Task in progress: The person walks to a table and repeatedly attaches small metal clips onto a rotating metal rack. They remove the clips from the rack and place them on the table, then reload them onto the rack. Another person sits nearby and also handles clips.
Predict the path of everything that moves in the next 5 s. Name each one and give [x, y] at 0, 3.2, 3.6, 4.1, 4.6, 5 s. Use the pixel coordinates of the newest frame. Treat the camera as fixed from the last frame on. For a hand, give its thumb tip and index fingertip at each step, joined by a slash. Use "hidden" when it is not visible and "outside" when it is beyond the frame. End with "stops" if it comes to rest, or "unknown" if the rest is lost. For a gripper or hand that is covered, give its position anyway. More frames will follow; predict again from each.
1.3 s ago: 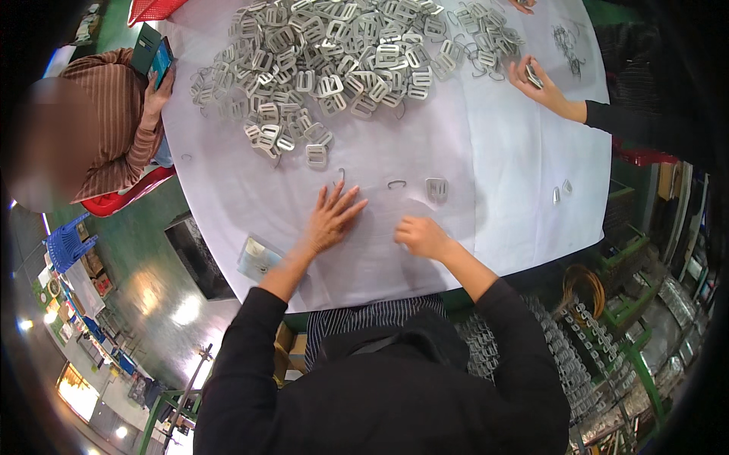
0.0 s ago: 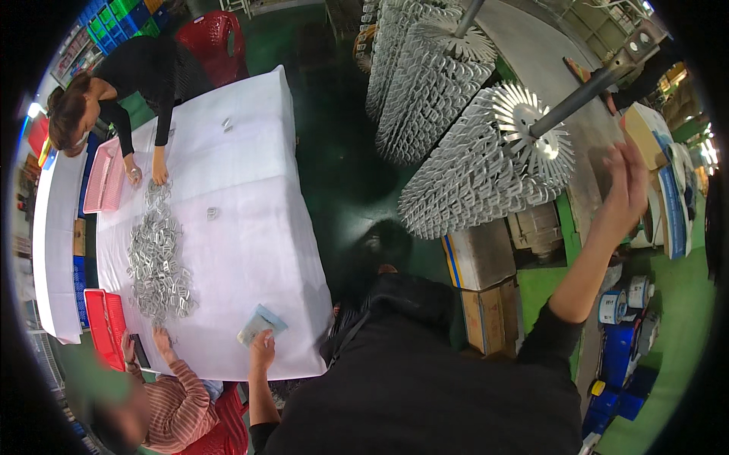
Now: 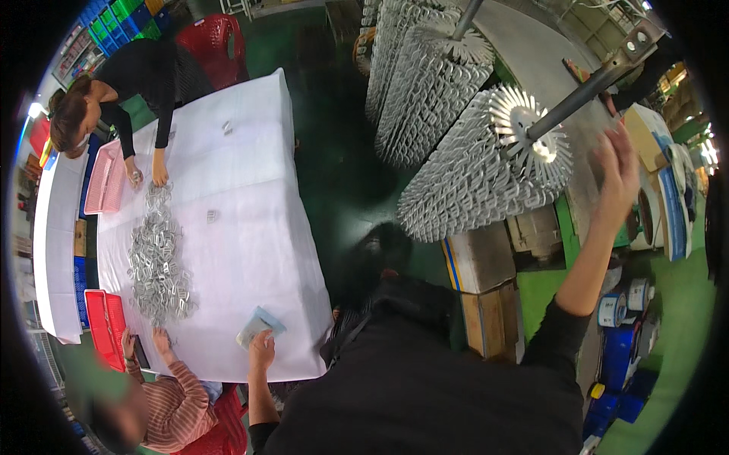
tall round metal rack of buckles: [484, 168] [137, 271] [146, 372] [143, 425] [144, 389] [101, 387]
left hand: [271, 340]/[270, 332] [294, 357]/[279, 337] [292, 345]/[278, 323] [346, 429]/[345, 428] unknown

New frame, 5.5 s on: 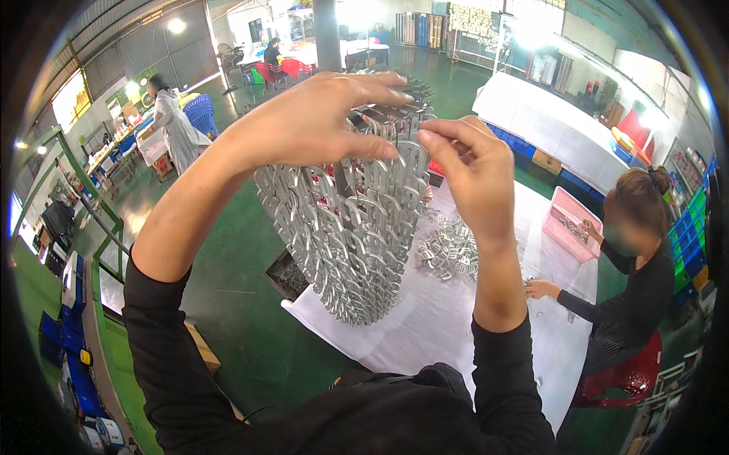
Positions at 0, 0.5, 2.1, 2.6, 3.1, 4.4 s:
tall round metal rack of buckles: [347, 210] [353, 206] hidden hidden [386, 214] [366, 212]
string of metal buckles: [417, 193] [411, 192] [464, 255] [476, 273] [509, 257] hidden
left hand: [387, 155]/[407, 97] [364, 172]/[403, 106] unknown
right hand: [427, 138]/[428, 132] [415, 135]/[414, 130] [507, 182]/[505, 188] [540, 192]/[537, 198] [541, 167]/[547, 170] [429, 123]/[420, 116]

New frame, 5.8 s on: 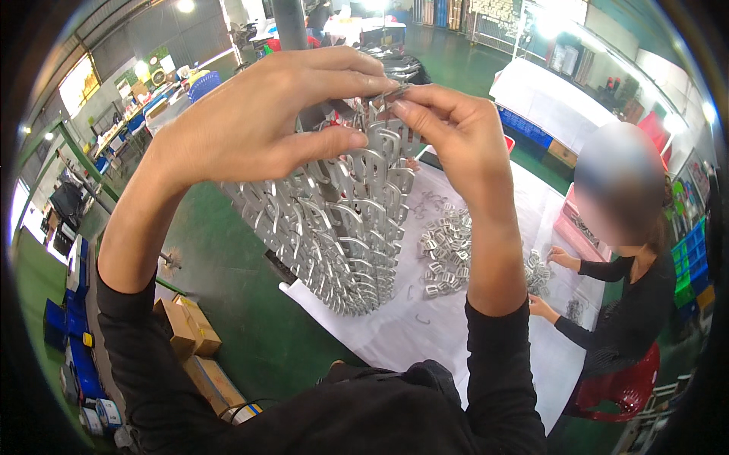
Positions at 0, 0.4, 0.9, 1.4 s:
tall round metal rack of buckles: [330, 210] [331, 206] [357, 221] [317, 220]
string of metal buckles: [393, 193] [424, 215] [465, 266] hidden
left hand: [351, 146]/[390, 87] [354, 142]/[395, 87] [347, 129]/[385, 70] [335, 155]/[377, 92]
right hand: [406, 107]/[396, 95] [466, 112]/[458, 107] [507, 206]/[506, 205] [411, 117]/[402, 102]

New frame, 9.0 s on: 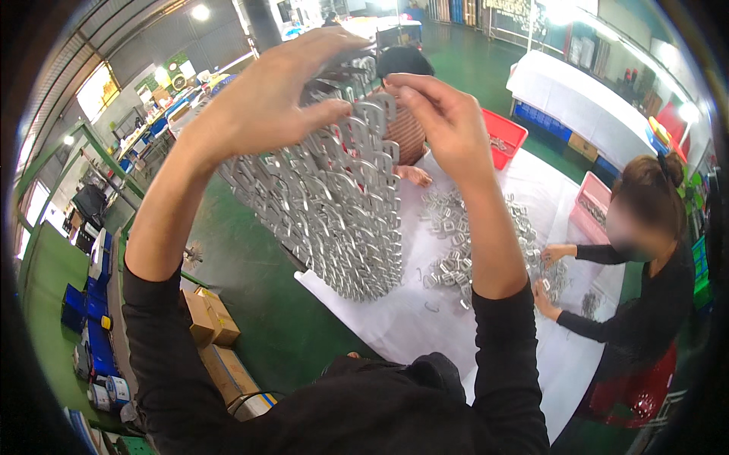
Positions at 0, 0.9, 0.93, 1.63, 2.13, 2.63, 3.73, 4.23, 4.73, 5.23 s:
tall round metal rack of buckles: [325, 193] [307, 176] [307, 175] [318, 178] [321, 180] [323, 181] [332, 168] [333, 184] [319, 187] [311, 174]
string of metal buckles: [387, 176] [371, 169] [373, 168] [402, 180] [474, 206] hidden hidden hidden hidden hidden
string of metal buckles: hidden hidden hidden hidden hidden hidden [390, 170] [452, 203] hidden hidden
left hand: [337, 108]/[369, 44] [314, 113]/[349, 68] [316, 112]/[351, 68] [324, 121]/[349, 64] unknown
right hand: [408, 96]/[401, 85] [368, 76]/[360, 71] [370, 75]/[362, 69] [427, 76]/[421, 76] [515, 95]/[512, 97] [480, 163]/[478, 151] [396, 78]/[392, 73] [504, 94]/[498, 94] [500, 203]/[502, 194] [367, 84]/[360, 82]

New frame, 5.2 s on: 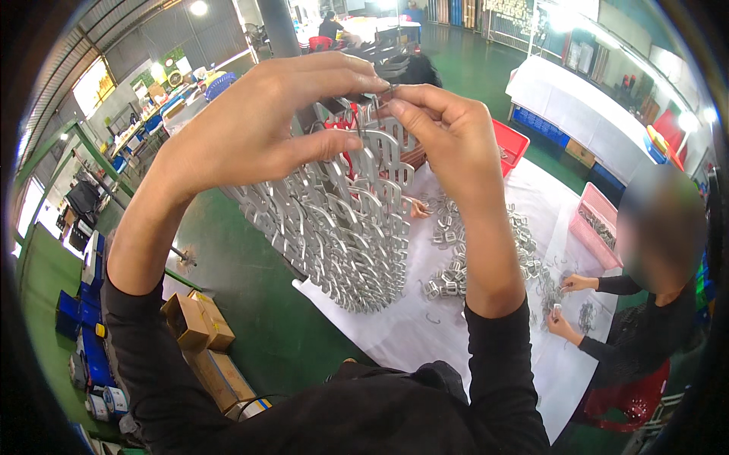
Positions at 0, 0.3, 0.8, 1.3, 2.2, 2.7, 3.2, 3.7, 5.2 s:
tall round metal rack of buckles: [336, 210] [338, 213] [345, 211] [345, 205] [331, 203] [334, 201] [335, 201] [322, 203] [325, 213]
string of metal buckles: [393, 188] [398, 193] [415, 199] [448, 209] hidden hidden hidden hidden hidden
string of metal buckles: hidden hidden hidden hidden hidden [400, 190] [410, 190] [479, 213] hidden
left hand: [344, 144]/[376, 84] [352, 146]/[384, 89] [365, 142]/[401, 90] [364, 139]/[395, 74] [336, 148]/[376, 69] [342, 137]/[387, 87] [356, 138]/[395, 89] [349, 126]/[382, 73] [353, 136]/[393, 86]
right hand: [398, 104]/[387, 100] [399, 101]/[392, 100] [425, 100]/[414, 93] [487, 112]/[479, 108] [477, 173]/[476, 159] [400, 101]/[390, 94] [418, 99]/[407, 90] [536, 126]/[530, 124] [416, 98]/[408, 88]

